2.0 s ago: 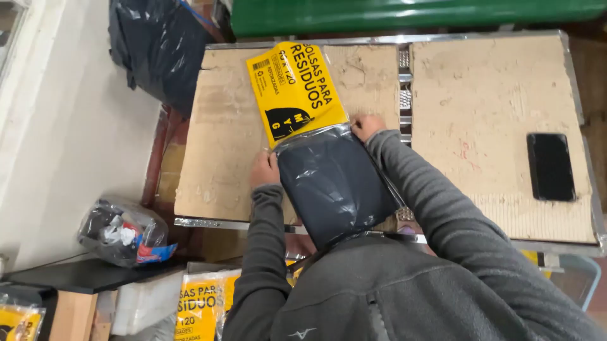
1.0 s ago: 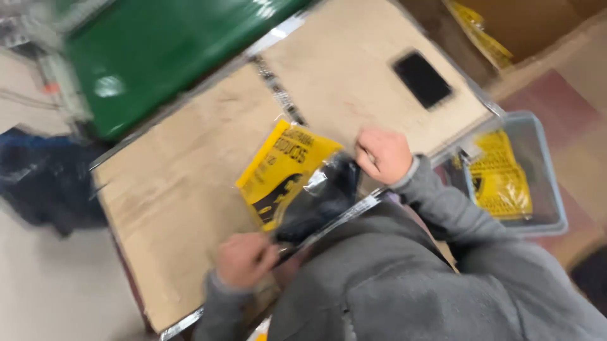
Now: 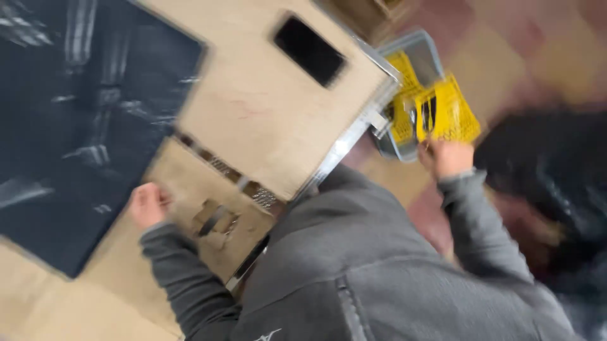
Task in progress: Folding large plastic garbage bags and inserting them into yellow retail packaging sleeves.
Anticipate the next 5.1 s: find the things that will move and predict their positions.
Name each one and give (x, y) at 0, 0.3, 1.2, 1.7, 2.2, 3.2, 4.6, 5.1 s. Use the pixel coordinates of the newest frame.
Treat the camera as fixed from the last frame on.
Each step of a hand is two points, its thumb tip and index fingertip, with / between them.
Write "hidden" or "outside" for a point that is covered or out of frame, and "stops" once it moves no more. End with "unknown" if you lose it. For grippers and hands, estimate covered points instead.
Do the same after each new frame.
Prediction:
yellow packaging sleeve: (444, 114) (390, 107) stops
black garbage bag: (85, 123) (103, 163) (101, 146) (151, 171) (77, 246) (84, 104) (161, 139) (192, 136)
left hand: (148, 184)/(154, 188) (167, 224)/(174, 227) (190, 213)/(216, 220) (120, 331)/(124, 305) outside (81, 278)/(87, 280) outside/(11, 200) (10, 199)/outside
right hand: (419, 146)/(429, 147) (239, 95)/(236, 70) (202, 130)/(192, 120) (284, 134)/(261, 119) (348, 118)/(353, 113) (242, 61)/(255, 53) outside outside

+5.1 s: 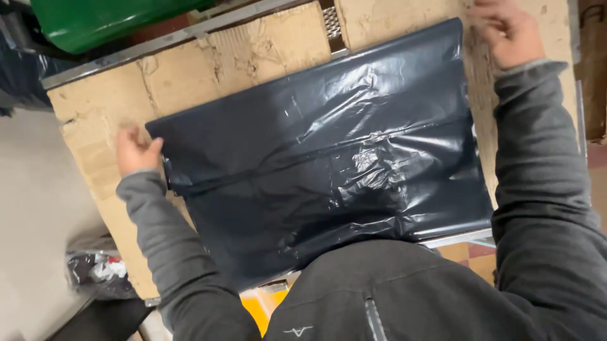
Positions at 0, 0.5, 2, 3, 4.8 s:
black garbage bag: (327, 156) (319, 130) (330, 137) (359, 126) (224, 211)
yellow packaging sleeve: (258, 310) (258, 310) (258, 310) (258, 310) outside
left hand: (169, 140)/(152, 125) (138, 133)/(130, 133) (262, 214)/(250, 193) (294, 128)/(286, 126) (160, 334)/(162, 330)

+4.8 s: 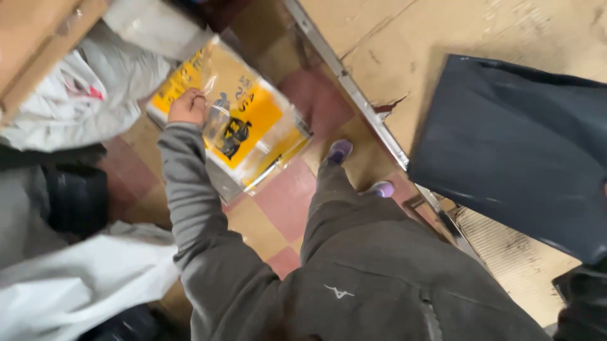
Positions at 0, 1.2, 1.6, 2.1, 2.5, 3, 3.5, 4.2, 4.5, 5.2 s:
black garbage bag: (517, 152) (535, 132) (548, 235) (470, 194) (440, 177) (459, 179) (543, 237) outside hidden hidden
yellow packaging sleeve: (223, 114) (533, 60) (503, 37) (507, 31) (533, 34) (554, 68) outside outside outside outside
left hand: (203, 98)/(205, 95) (467, 133)/(476, 127) (461, 115)/(453, 108) (426, 114)/(436, 102) (411, 89)/(418, 80) (414, 120)/(445, 108) (553, 169)/(600, 173) outside outside (476, 332)/(479, 329)
right hand: (585, 167)/(590, 137) (536, 157)/(533, 149) (561, 294)/(553, 285) (509, 237)/(498, 229) (489, 230)/(474, 231) (538, 167)/(537, 166) outside outside outside outside

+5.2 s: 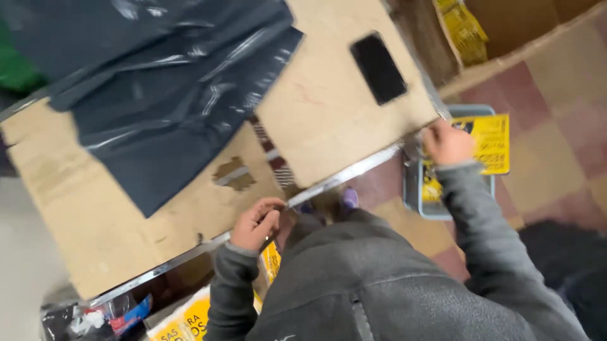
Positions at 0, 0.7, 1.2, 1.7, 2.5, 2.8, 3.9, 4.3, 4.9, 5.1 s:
yellow packaging sleeve: (479, 144) (422, 158) (387, 167) stops
black garbage bag: (171, 85) (191, 59) (211, 115) (228, 159) (221, 86) (219, 74) (219, 103) (211, 112) (217, 120) (227, 104)
left hand: (275, 214)/(281, 205) (221, 191)/(251, 180) (141, 288)/(149, 269) outside outside outside outside (74, 183)/(67, 176) (123, 184)/(82, 171) (142, 196)/(144, 194)
right hand: (420, 127)/(427, 127) (284, 49)/(283, 38) (351, 201)/(345, 180) (498, 223)/(470, 185) outside outside outside (245, 87)/(236, 71) (242, 78)/(251, 49) (186, 183)/(163, 154)

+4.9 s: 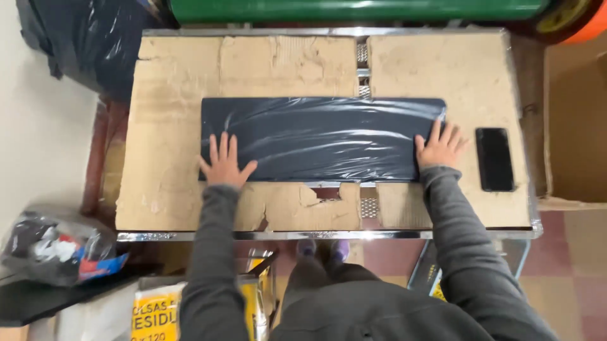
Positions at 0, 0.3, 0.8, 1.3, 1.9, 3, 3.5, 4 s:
black garbage bag: (322, 139) (334, 140) (360, 166) (371, 163) (341, 168) (279, 239) (276, 165) (356, 151)
yellow packaging sleeve: (161, 314) (161, 314) (161, 314) (161, 314) (161, 314) (155, 283) (195, 187) (221, 136)
left hand: (259, 163)/(235, 135) (260, 180)/(261, 178) (323, 137)/(325, 163) (333, 142)/(311, 129) (312, 158)/(309, 151) (153, 295)/(152, 290) (276, 240)/(243, 207) (248, 191)/(247, 190)
right hand: (410, 136)/(430, 118) (314, 192)/(313, 160) (361, 207)/(354, 208) (416, 171)/(406, 170) (367, 132)/(362, 116) (301, 212)/(300, 205) (271, 178)/(266, 174) (380, 172)/(377, 170)

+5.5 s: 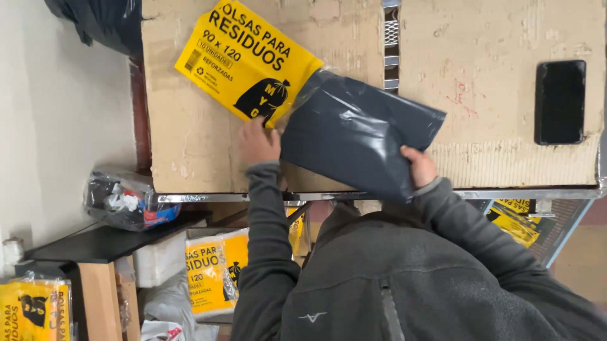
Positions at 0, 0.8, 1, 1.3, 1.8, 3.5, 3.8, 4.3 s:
black garbage bag: (358, 134) (341, 141) (316, 172) (324, 173) (318, 167) outside hidden hidden
yellow packaging sleeve: (247, 64) (236, 78) (238, 97) (223, 90) (225, 92) outside outside outside
left hand: (269, 130)/(256, 124) (268, 151)/(258, 143) (249, 154)/(240, 144) (259, 160)/(254, 142) (257, 161)/(252, 141) outside (485, 308)/(494, 299) (379, 246)/(383, 241)
right hand: (404, 147)/(396, 145) (384, 162)/(372, 161) (382, 208)/(373, 208) (338, 98)/(344, 94) (328, 98)/(333, 89) outside (584, 304)/(586, 303) (529, 94)/(539, 90)

